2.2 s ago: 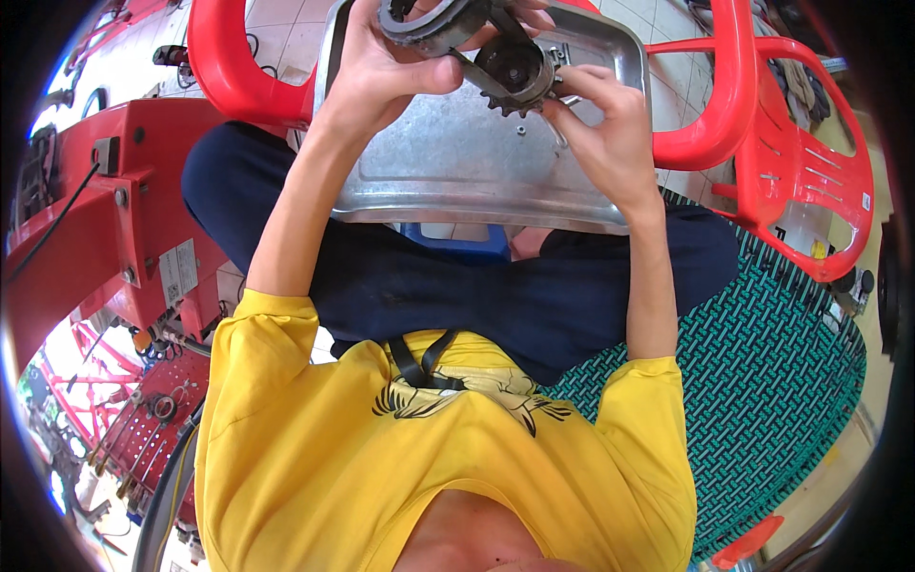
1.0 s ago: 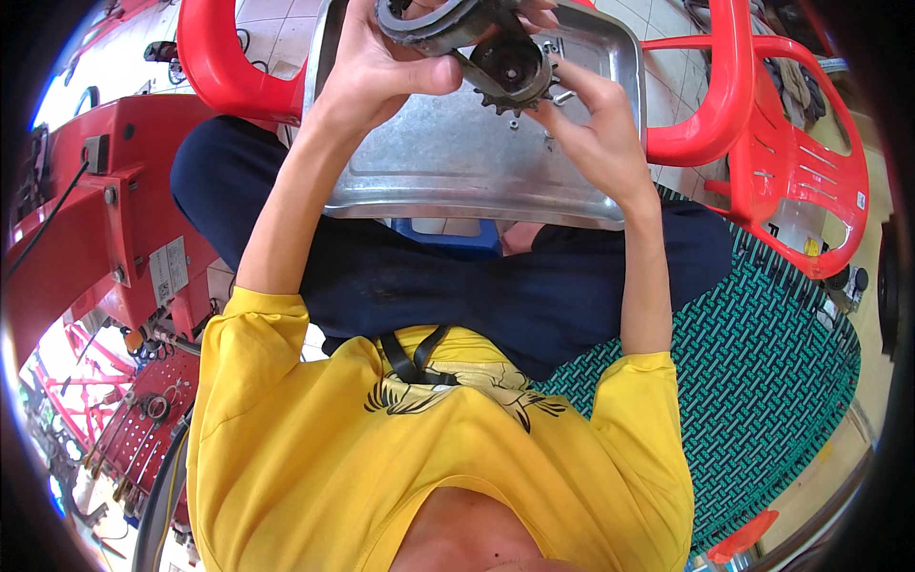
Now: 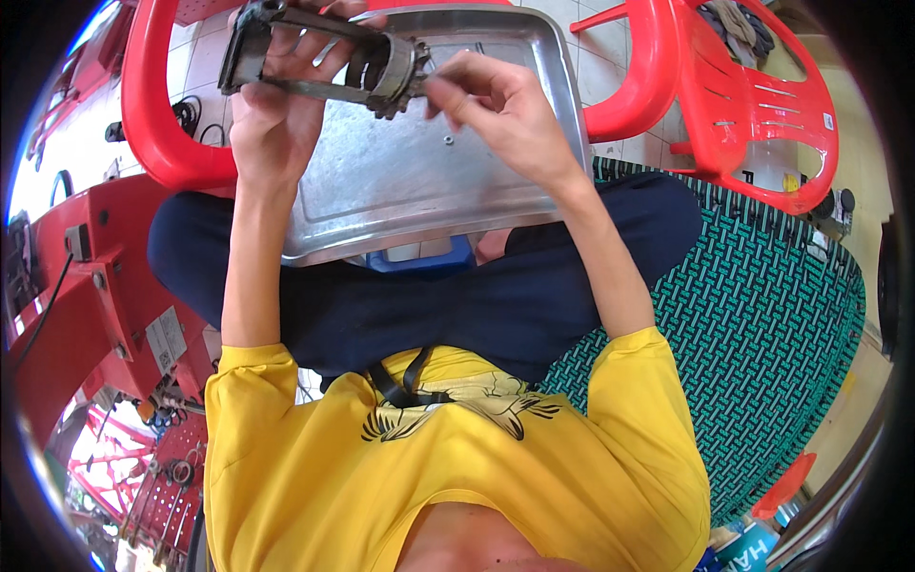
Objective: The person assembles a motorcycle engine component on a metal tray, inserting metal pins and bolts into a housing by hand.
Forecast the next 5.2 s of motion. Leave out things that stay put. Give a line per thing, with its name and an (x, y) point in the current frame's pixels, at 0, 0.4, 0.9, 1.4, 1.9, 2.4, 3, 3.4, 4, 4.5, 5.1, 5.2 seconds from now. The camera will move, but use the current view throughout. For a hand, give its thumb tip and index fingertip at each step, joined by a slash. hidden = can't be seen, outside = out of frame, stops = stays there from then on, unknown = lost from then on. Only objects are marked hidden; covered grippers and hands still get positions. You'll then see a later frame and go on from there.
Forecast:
cylindrical metal housing with sprocket: (326, 60) (331, 53) (320, 49) (317, 44) (315, 45) (282, 45) (365, 80) (359, 74) (367, 59) (377, 55) (398, 67) (399, 69)
long steel through-bolt: (433, 90) (460, 90) (434, 82) (439, 71) (428, 64) (506, 2) (536, 101) (532, 96) (525, 108) stops
left hand: (209, 129)/(274, 9) (226, 91)/outside (211, 86)/outside (194, 108)/(253, 33) (202, 98)/outside (223, 26)/(271, 8) (362, 31)/(383, 55) (332, 30)/(390, 38) (332, 22)/(381, 20) (384, 50)/(372, 20) (421, 93)/(401, 47) (423, 94)/(403, 47)
right hand: (429, 93)/(430, 97) (432, 95)/(435, 96) (447, 65)/(437, 81) (447, 71)/(456, 64) (453, 70)/(455, 69) (511, 43)/(513, 30) (519, 71)/(518, 51) (518, 70)/(522, 45) (515, 78)/(517, 51) (512, 72)/(516, 50) (493, 63)/(508, 54) (504, 60)/(517, 51)

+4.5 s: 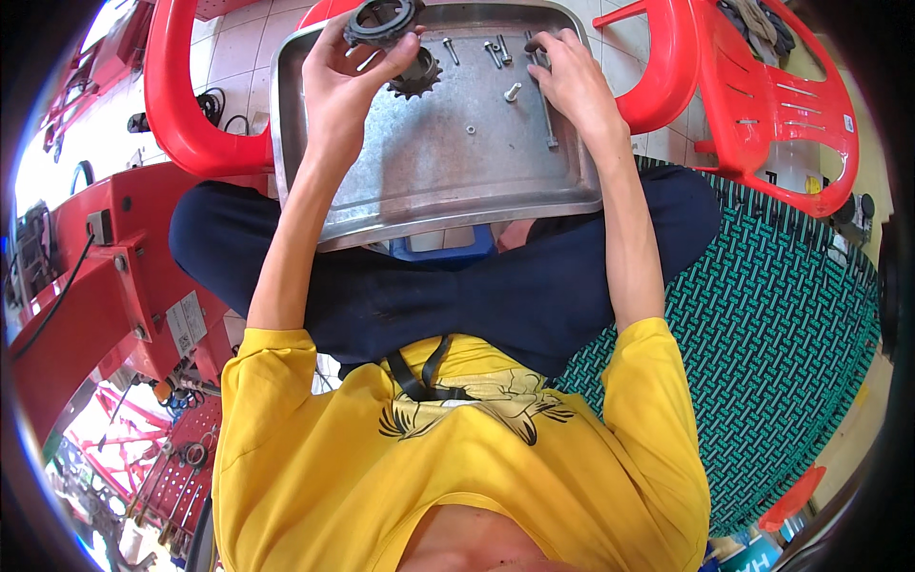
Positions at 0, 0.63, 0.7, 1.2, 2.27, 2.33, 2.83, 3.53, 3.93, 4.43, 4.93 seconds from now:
cylindrical metal housing with sprocket: (397, 46) (419, 58) (420, 60) (424, 58) (435, 65) stops
left hand: (404, 41)/(391, 12) (442, 83)/(421, 38) (444, 84)/(423, 38) (446, 82)/(423, 33) (455, 92)/(439, 40) stops
right hand: (533, 64)/(537, 42) (514, 55)/(529, 46) (525, 52)/(538, 43) (522, 35)/(514, 29) (498, 36)/(503, 55) (494, 33)/(506, 60) (507, 33)/(502, 59) (504, 48)/(509, 51) stops

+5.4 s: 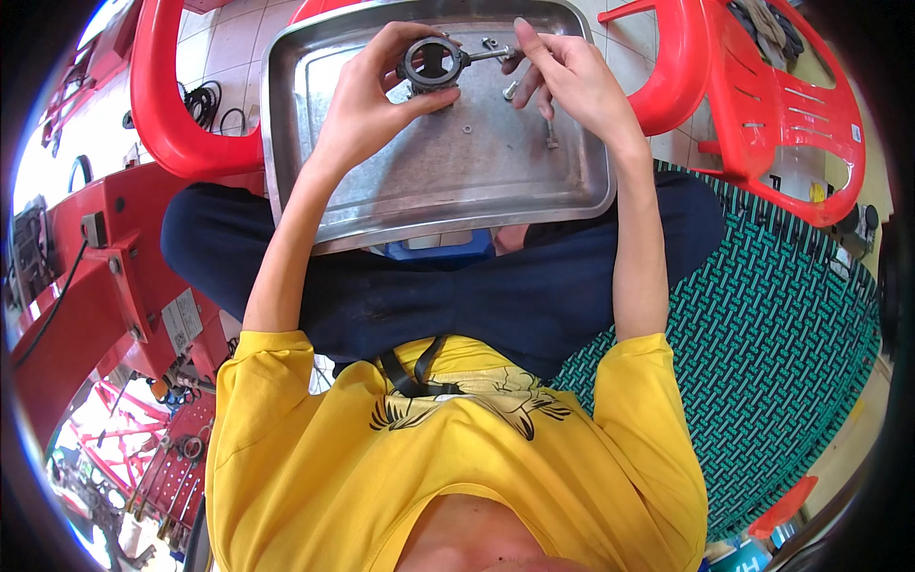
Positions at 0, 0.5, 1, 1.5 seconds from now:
right hand: (507, 41)/(509, 51) (502, 49)/(505, 49) (503, 54)/(510, 66) (505, 61)/(513, 64)

